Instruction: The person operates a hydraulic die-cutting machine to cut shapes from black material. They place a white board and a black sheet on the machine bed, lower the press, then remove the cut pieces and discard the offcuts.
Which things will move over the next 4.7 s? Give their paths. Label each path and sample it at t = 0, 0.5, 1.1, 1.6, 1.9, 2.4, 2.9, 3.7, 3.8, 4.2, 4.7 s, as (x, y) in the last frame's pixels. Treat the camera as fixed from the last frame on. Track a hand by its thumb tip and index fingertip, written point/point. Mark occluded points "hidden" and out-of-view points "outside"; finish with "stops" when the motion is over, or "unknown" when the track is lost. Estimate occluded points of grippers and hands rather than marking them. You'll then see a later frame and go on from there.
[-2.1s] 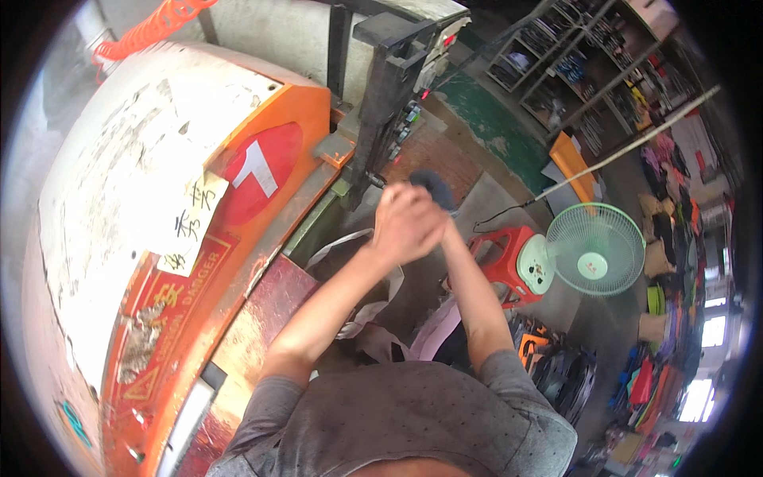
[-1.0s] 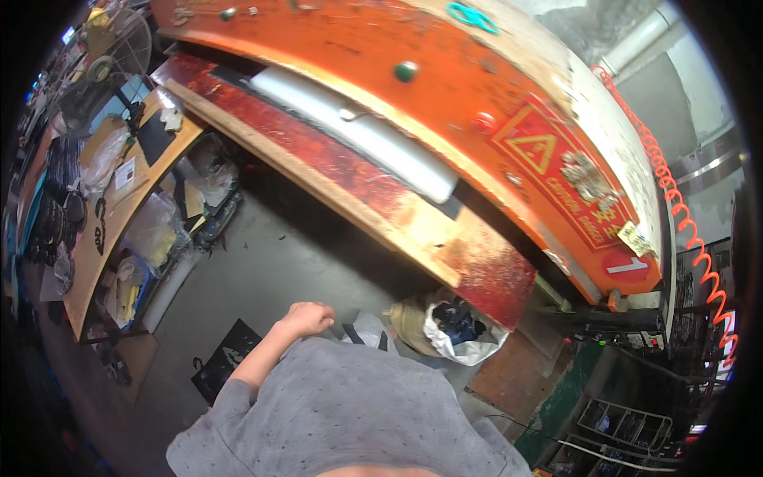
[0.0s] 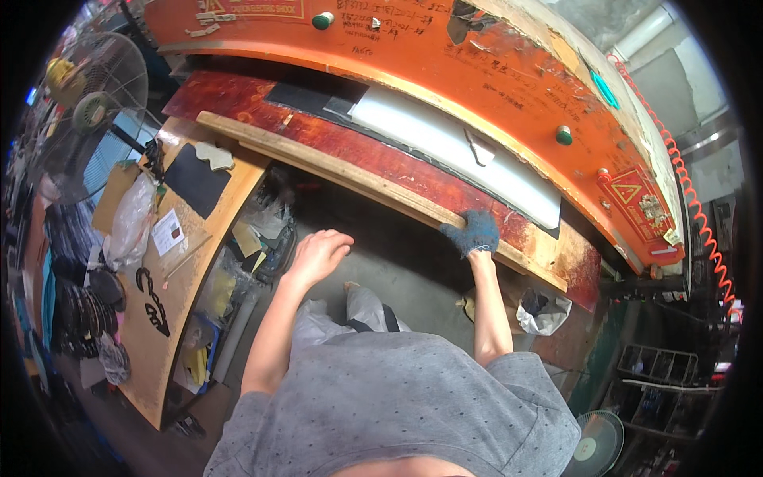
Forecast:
red wooden sliding table: (387, 167) (348, 211) (339, 252) (355, 270) (363, 277) stops
white cutting board: (459, 149) (459, 149) (459, 149) (459, 149) (459, 149) (454, 208) (453, 202) (449, 201) (446, 199) (447, 191) (488, 170)
cream-colored cutting die: (479, 148) (479, 148) (469, 195) (495, 233) (567, 309) (569, 322) stops
left hand: (346, 249)/(349, 243) (328, 216)/(332, 211) (314, 263)/(318, 256) (301, 249)/(305, 242) (280, 201)/(278, 188) (303, 179)/(289, 169) (294, 161)/(283, 160) (295, 153)/(285, 152) (306, 153)/(292, 155) (339, 160)/(320, 158) (356, 158)/(337, 157)
right hand: (444, 228)/(464, 217) (464, 247)/(477, 245) (446, 198)/(484, 185) (481, 217)/(514, 211) (555, 292)/(580, 291) (532, 296)/(532, 298) (530, 291)/(527, 296) (531, 293)/(535, 295) (532, 289)/(535, 294) (551, 248)/(555, 266) (571, 228)/(567, 242)

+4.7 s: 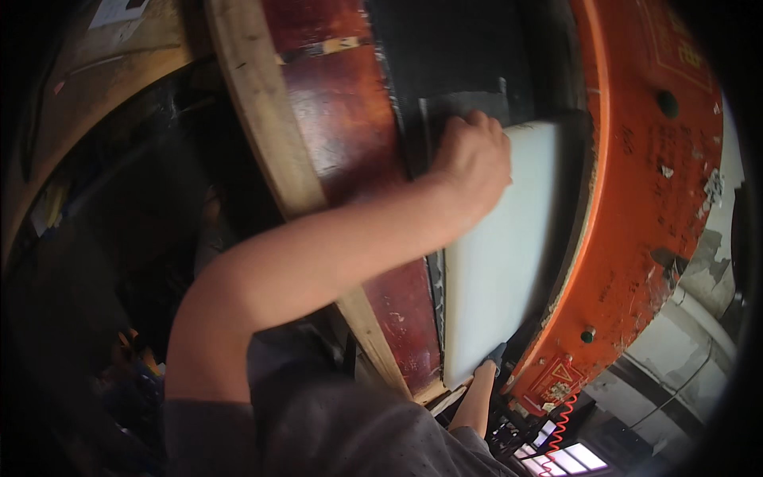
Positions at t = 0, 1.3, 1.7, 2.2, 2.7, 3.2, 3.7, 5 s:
white cutting board: (501, 250) (462, 253) (457, 246) (471, 235) (467, 224) (472, 219) (422, 160) (506, 229)
large black sheet: (419, 469) (419, 469) (419, 469) (419, 469) (419, 469) (419, 469) (419, 469) (268, 403)
left hand: (496, 179)/(478, 145) (449, 109)/(422, 90) (453, 89)/(424, 69) (485, 83)/(465, 58) (479, 66)/(461, 43) (480, 84)/(465, 55) (440, 15)/outside (413, 321)/(434, 307)
right hand: (500, 340)/(484, 341) (465, 364)/(459, 359) (469, 362)/(462, 358) (483, 353)/(482, 345) (482, 340)/(480, 338) (468, 347)/(476, 347) (447, 356)/(450, 353) (255, 354)/(251, 351)

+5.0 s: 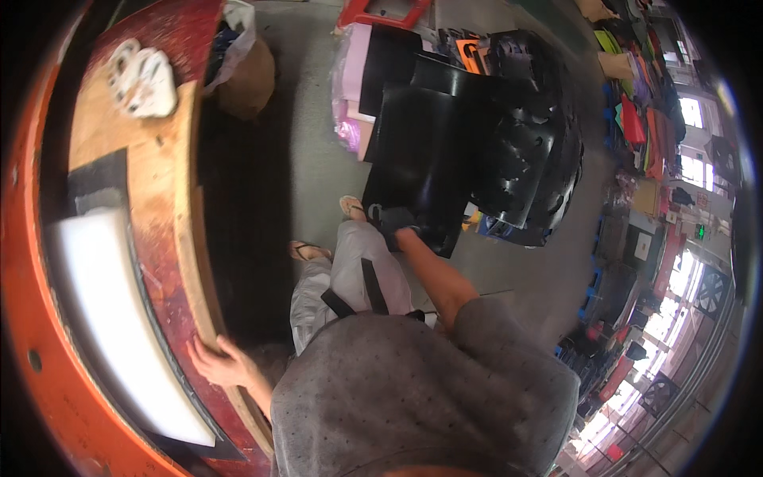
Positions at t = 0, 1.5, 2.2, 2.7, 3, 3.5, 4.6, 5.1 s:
large black sheet: (420, 161) (422, 178) (532, 159) outside (191, 251) (200, 323) (173, 311) (190, 269)
left hand: (215, 339)/(195, 340) (193, 333)/(174, 345) (281, 258)/(242, 242) (244, 268)/(234, 245) (300, 396)/(296, 375) (303, 447)/(302, 431) (236, 445)/(237, 436) (194, 440)/(196, 448)
right hand: (374, 222)/(376, 218) (476, 200)/(483, 196) (682, 370)/(701, 355) unknown

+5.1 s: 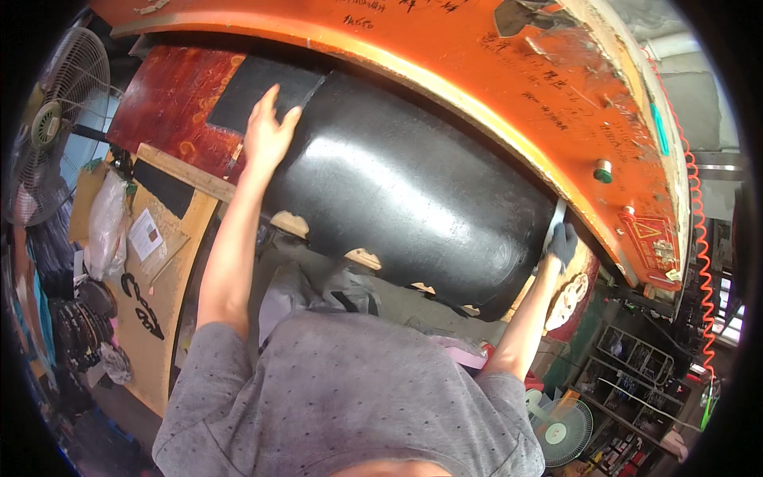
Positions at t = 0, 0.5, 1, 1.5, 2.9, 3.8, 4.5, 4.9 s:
red wooden sliding table: (203, 143) (203, 143) (203, 143) (203, 143) (203, 143) (285, 142) (309, 97) (310, 93)
cream-colored cutting die: (568, 301) (568, 301) (568, 301) (575, 290) (389, 107) (388, 100) stops
large black sheet: (405, 197) (417, 202) (420, 206) (446, 219) (448, 216) (409, 204) (423, 176) (320, 277)
left hand: (296, 110)/(277, 90) (285, 192)/(283, 178) (336, 114)/(319, 94) (298, 150)/(287, 132) (313, 231)/(301, 234) (318, 169)/(306, 154) (326, 137)/(318, 123) (333, 134)/(325, 121)
right hand: (559, 224)/(563, 225) (528, 276)/(529, 275) (554, 217)/(559, 222) (568, 278)/(584, 274) (359, 111)/(406, 88) (553, 200)/(546, 198) (522, 211)/(521, 214) (377, 267)/(373, 274)

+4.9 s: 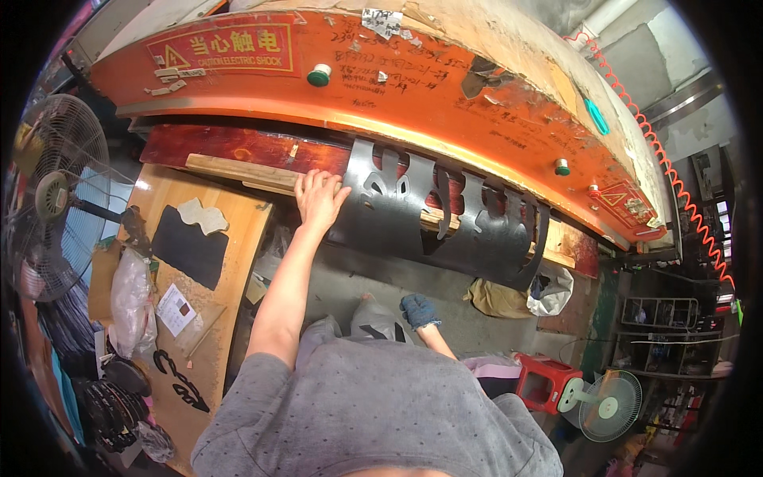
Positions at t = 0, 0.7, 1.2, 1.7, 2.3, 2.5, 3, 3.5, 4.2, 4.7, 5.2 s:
red wooden sliding table: (322, 157) (311, 171) (299, 227) (277, 282) (284, 301) stops
cream-colored cutting die: (390, 152) (390, 152) (390, 152) (391, 183) (457, 218) (443, 217) (440, 219) (449, 210) (456, 216) (436, 211) (436, 211)
large black sheet: (435, 215) (435, 215) (435, 215) (435, 215) (435, 215) (435, 215) (435, 215) (435, 215) (435, 215) (425, 285) (431, 275)
black cut-out piece: hidden hidden hidden hidden (436, 219) (430, 216) (369, 201) (240, 254) (286, 242) (271, 232) (271, 232)
left hand: (348, 190)/(338, 180) (348, 196)/(337, 186) (334, 258)/(323, 250) (327, 302)/(319, 305) (318, 314)/(307, 312) (388, 294)/(373, 263) (345, 229)/(356, 229) (230, 283)/(231, 279) (265, 275)/(261, 270) (332, 285)/(330, 271) (338, 246)/(338, 236)
right hand: (406, 297)/(403, 305) (401, 300)/(398, 307) (413, 216)/(427, 209) (354, 194)/(390, 161) (458, 199)/(435, 188) (454, 199)/(433, 185) (466, 206)/(438, 185) (446, 197)/(440, 187) (427, 216)/(458, 197) (466, 220)/(485, 210) (537, 285)/(552, 297)

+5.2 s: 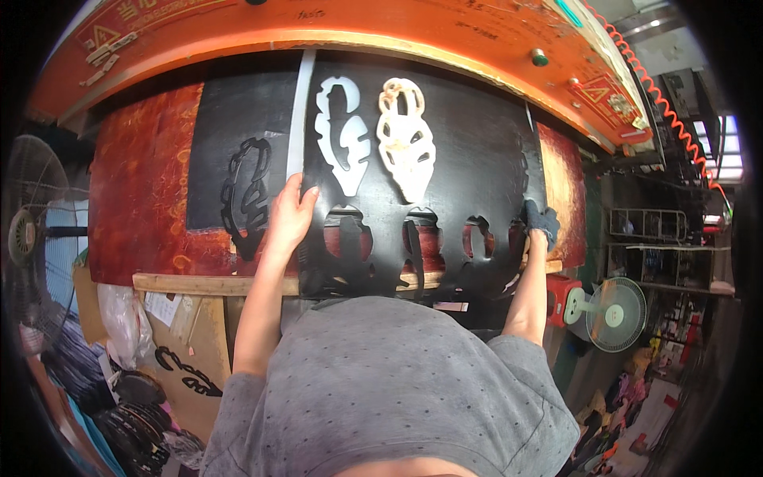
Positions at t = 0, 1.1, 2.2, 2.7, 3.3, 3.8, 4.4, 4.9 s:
red wooden sliding table: (256, 262) (256, 262) (279, 229) (271, 274) (284, 287) (284, 294) (287, 285) (283, 284)
cream-colored cutting die: (405, 140) (405, 140) (405, 140) (405, 140) (405, 140) (405, 140) (378, 136) (435, 167)
large black sheet: (417, 205) (432, 201) (413, 222) stops
left hand: (312, 190)/(309, 179) (306, 220)/(296, 206) (314, 261)/(297, 242) (303, 297)/(284, 277) (325, 307)/(302, 286) (317, 311)/(305, 302) (305, 307)/(293, 298) (315, 316)/(304, 306)
right hand: (530, 201)/(547, 213) (540, 188)/(550, 193) (526, 162)/(527, 158) (409, 353)/(410, 348) (409, 352)/(406, 354) (421, 303)/(424, 289) (380, 191)/(415, 162) (446, 162)/(433, 152)

